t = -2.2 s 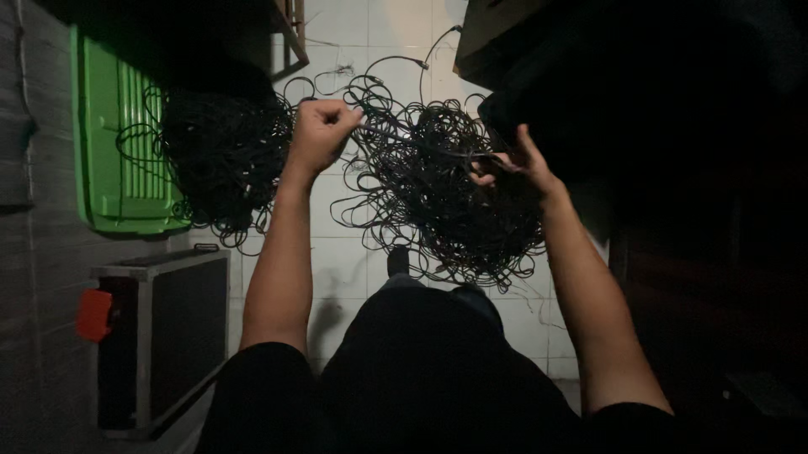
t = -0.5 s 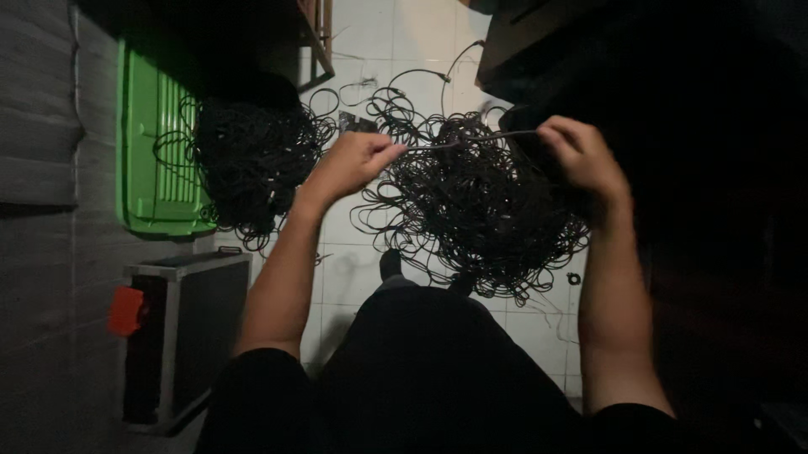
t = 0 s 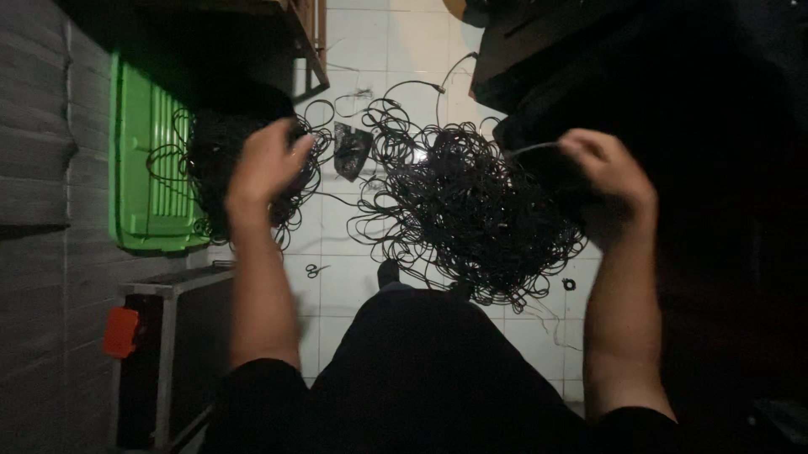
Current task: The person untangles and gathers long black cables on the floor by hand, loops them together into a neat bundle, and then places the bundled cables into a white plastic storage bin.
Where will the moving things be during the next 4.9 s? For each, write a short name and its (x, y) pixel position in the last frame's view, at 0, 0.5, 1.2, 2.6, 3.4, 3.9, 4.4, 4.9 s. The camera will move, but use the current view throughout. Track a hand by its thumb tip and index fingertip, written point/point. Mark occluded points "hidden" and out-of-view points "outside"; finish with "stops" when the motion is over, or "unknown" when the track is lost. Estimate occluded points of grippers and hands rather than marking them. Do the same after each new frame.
long black cable: (530, 149) (448, 133) (460, 154) (486, 141) (507, 169) (472, 167) (472, 160) (440, 129)
left hand: (319, 137)/(301, 124) (394, 104)/(392, 113) (424, 135)/(416, 144) (458, 155)/(449, 176) (502, 186)/(491, 172) (445, 153)/(429, 129) (434, 141)/(416, 157) (292, 110)/(288, 130)
right hand: (566, 146)/(563, 156) (529, 171)/(530, 178) (510, 183)/(513, 170) (519, 145)/(527, 132) (521, 177)/(519, 181) (521, 180)/(523, 183) (513, 188)/(517, 178) (578, 148)/(564, 150)

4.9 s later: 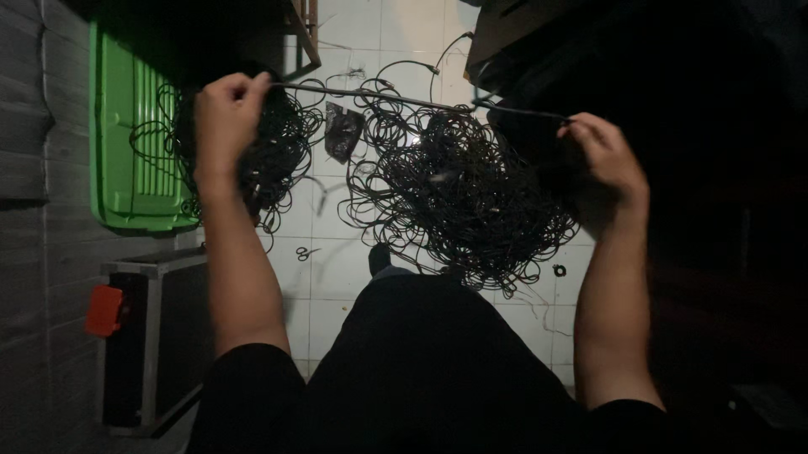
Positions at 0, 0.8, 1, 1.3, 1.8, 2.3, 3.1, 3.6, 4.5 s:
long black cable: (423, 103) (445, 114) (488, 149) (468, 157) (506, 130) (519, 115) (358, 1) outside outside
left hand: (267, 78)/(264, 101) (335, 86)/(328, 95) (357, 102)/(338, 90) (458, 203)/(461, 175) (421, 220)/(415, 223) (443, 225)/(430, 235) outside (357, 27)/(362, 21) outside/(379, 6)
right hand: (565, 128)/(551, 129) (567, 155)/(569, 170) (548, 165)/(544, 180) (483, 136)/(474, 138) (543, 81)/(542, 74) (574, 52)/(567, 52) (394, 116)/(382, 150) (391, 66)/(389, 59) (396, 88)/(398, 82)

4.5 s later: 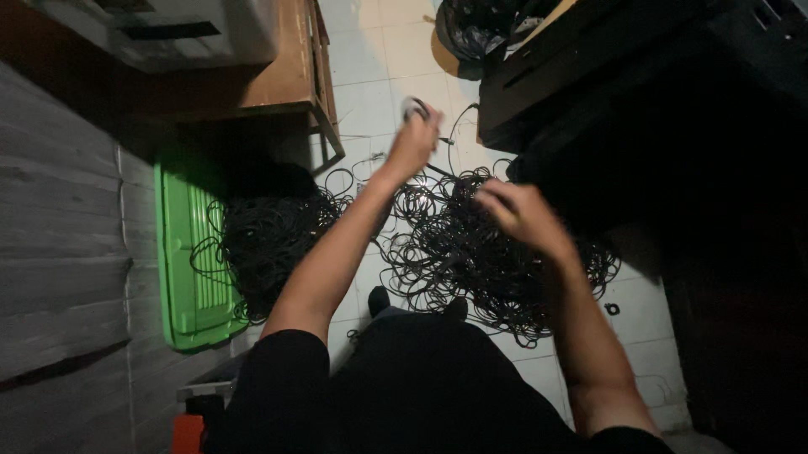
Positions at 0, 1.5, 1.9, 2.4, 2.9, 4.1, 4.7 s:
long black cable: (418, 116) (463, 179) (364, 104) (420, 141) (466, 235) (454, 171) (418, 139)
left hand: (437, 112)/(438, 128) (465, 167)/(454, 192) (346, 70)/(355, 92) (432, 144)/(423, 167) (477, 246)/(463, 253) (456, 163)/(455, 181) (438, 136)/(437, 157)
right hand: (480, 202)/(478, 194) (472, 186)/(466, 177) (456, 199)/(456, 188) (559, 154)/(555, 159) (519, 133)/(513, 137) (485, 170)/(479, 178) (476, 202)/(474, 193)

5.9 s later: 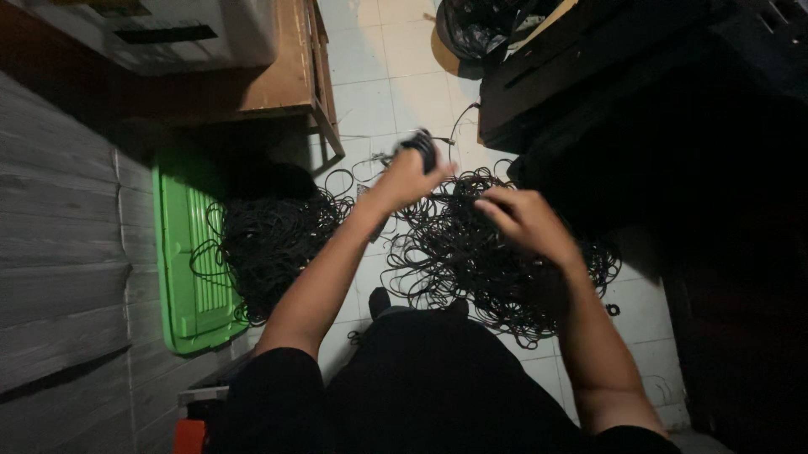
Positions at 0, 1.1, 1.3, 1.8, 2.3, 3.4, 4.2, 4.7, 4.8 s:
long black cable: (419, 150) (393, 138) (390, 133) (411, 149) (438, 200) (369, 131) (445, 207) (360, 122) (385, 142)
left hand: (451, 171)/(427, 178) (397, 119)/(402, 132) (419, 129)/(418, 136) (441, 170)/(419, 175) (470, 208)/(433, 226) (389, 116)/(388, 125) (452, 221)/(454, 223) (407, 130)/(396, 130) (430, 164)/(407, 163)
right hand: (480, 209)/(480, 204) (427, 227)/(444, 225) (436, 222)/(449, 208) (468, 222)/(462, 194) (537, 188)/(506, 172) (451, 253)/(449, 236) (468, 213)/(464, 213) (451, 246)/(447, 234) (466, 231)/(462, 218)

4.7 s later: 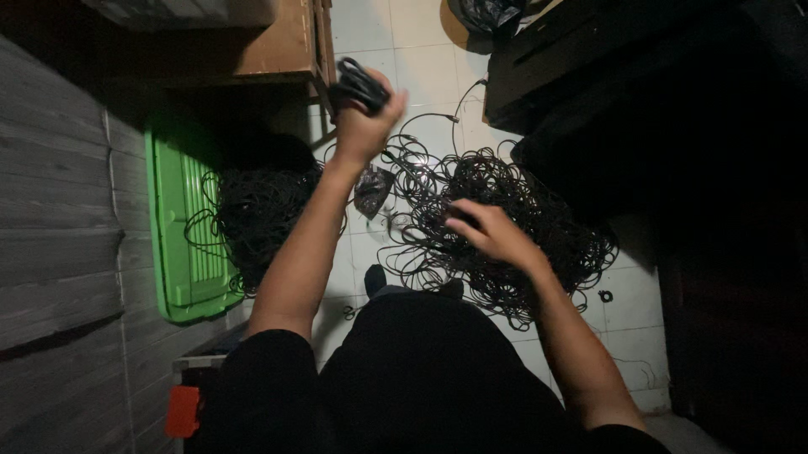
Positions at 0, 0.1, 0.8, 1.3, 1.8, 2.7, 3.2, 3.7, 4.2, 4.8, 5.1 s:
long black cable: (360, 88) (386, 111) (437, 182) (425, 172) (425, 178) (349, 135) (398, 125) (402, 122) (391, 118) (441, 202) (449, 244)
left hand: (409, 100)/(398, 100) (432, 138)/(408, 135) (446, 201)/(452, 211) (430, 188)/(434, 199) (433, 189)/(439, 209) (338, 109)/(359, 130) (406, 122)/(409, 135) (414, 123)/(417, 139) (401, 118)/(405, 133) (451, 212)/(445, 222) (458, 268)/(444, 269)
right hand: (449, 225)/(446, 212) (466, 209)/(462, 196) (459, 196)/(461, 179) (466, 185)/(473, 163) (431, 207)/(437, 196) (542, 175)/(539, 172) (466, 215)/(457, 214) (467, 217)/(474, 209) (411, 211)/(407, 211) (479, 179)/(489, 186) (514, 133)/(515, 145)

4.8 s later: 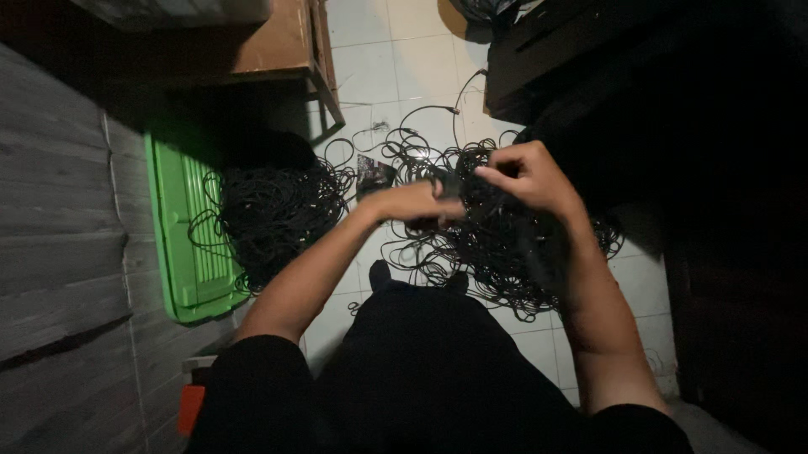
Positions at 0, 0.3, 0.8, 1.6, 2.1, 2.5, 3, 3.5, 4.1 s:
long black cable: (444, 195) (454, 238) (456, 250) (387, 156) (437, 252) (350, 169) (355, 117) (470, 258) (395, 167)
left hand: (455, 206)/(449, 216) (464, 262)/(449, 264) (461, 274)/(458, 273) (374, 123)/(383, 138) (443, 273)/(437, 281) (344, 174)/(363, 189) (379, 94)/(384, 109) (458, 221)/(478, 273) (381, 149)/(415, 151)
right hand: (483, 171)/(494, 178) (518, 124)/(519, 136) (515, 103)/(519, 125) (484, 181)/(480, 189) (527, 139)/(528, 161) (488, 184)/(483, 187) (492, 261)/(481, 259) (538, 166)/(532, 165) (452, 240)/(452, 242)

